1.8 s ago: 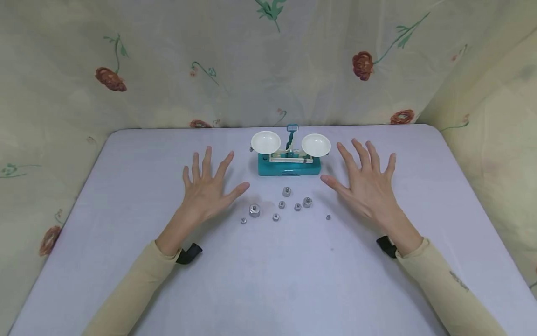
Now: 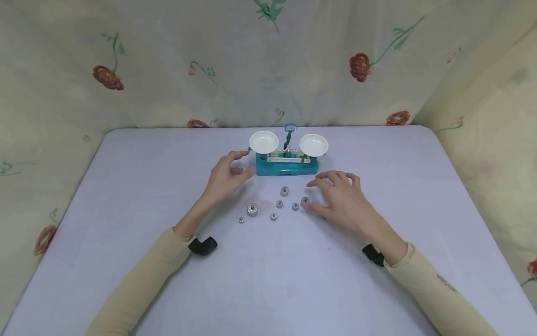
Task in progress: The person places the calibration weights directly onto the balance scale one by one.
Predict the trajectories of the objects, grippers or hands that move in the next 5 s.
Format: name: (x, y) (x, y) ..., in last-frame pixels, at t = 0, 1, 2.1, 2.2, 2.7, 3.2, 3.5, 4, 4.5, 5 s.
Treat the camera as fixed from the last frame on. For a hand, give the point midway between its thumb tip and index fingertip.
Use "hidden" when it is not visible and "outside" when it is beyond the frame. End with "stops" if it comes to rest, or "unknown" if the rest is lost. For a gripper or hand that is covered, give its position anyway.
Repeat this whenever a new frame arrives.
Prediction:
medium silver calibration weight: (305, 202) (305, 202) (306, 200) (306, 200) (307, 197) (308, 189) (309, 185) (308, 177) (310, 167) (311, 153)
right hand: (310, 195) (308, 201) (304, 201) (304, 201) (305, 199) (307, 190) (307, 186) (306, 180) (308, 170) (311, 157)

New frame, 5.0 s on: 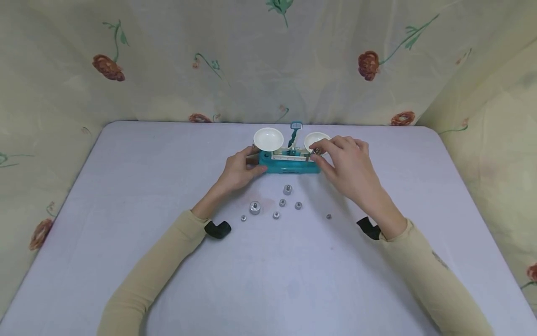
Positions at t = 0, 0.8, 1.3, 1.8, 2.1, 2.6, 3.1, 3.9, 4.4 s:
medium silver calibration weight: (317, 152) (319, 141) (320, 140) (318, 138) (317, 137) stops
right hand: (316, 156) (317, 145) (317, 145) (317, 142) (316, 142) (315, 143) (315, 142) (318, 142) (316, 149)

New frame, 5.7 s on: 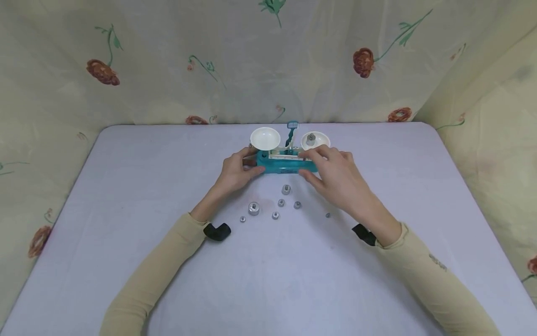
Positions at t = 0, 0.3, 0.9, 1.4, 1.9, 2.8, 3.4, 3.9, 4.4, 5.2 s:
medium silver calibration weight: (286, 189) (286, 189) (286, 189) (286, 189) (286, 189) (287, 189) (287, 190) (288, 189) (290, 187) (298, 176)
right hand: (304, 166) (300, 170) (293, 183) (290, 189) (289, 190) (289, 191) (288, 191) (288, 191) (291, 190) (298, 178)

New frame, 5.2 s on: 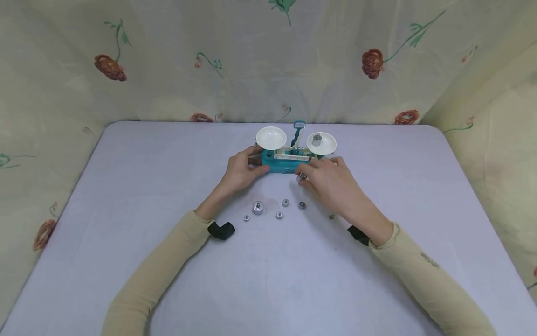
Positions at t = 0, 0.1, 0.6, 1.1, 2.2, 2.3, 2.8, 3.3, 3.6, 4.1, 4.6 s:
medium silver calibration weight: (303, 176) (303, 175) (305, 171) (307, 164) (319, 143) stops
right hand: (303, 179) (303, 177) (305, 173) (307, 167) (318, 149) stops

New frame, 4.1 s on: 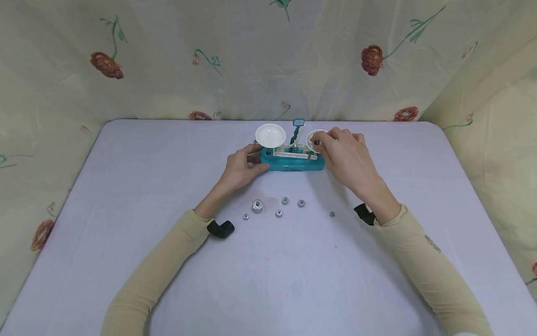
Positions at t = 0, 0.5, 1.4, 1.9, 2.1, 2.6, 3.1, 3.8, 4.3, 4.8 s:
right hand: (317, 148) (317, 148) (314, 157) (308, 166) (305, 171) (297, 182) (292, 191) (288, 198) stops

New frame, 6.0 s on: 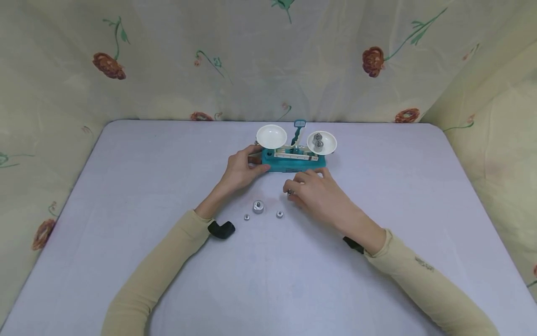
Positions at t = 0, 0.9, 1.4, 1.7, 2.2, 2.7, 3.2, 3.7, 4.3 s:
small silver calibration weight: (290, 192) (310, 165) (315, 154) (318, 150) (322, 143) (325, 139) stops
right hand: (293, 194) (309, 169) (313, 159) (317, 155) (321, 148) (323, 144) (327, 140) stops

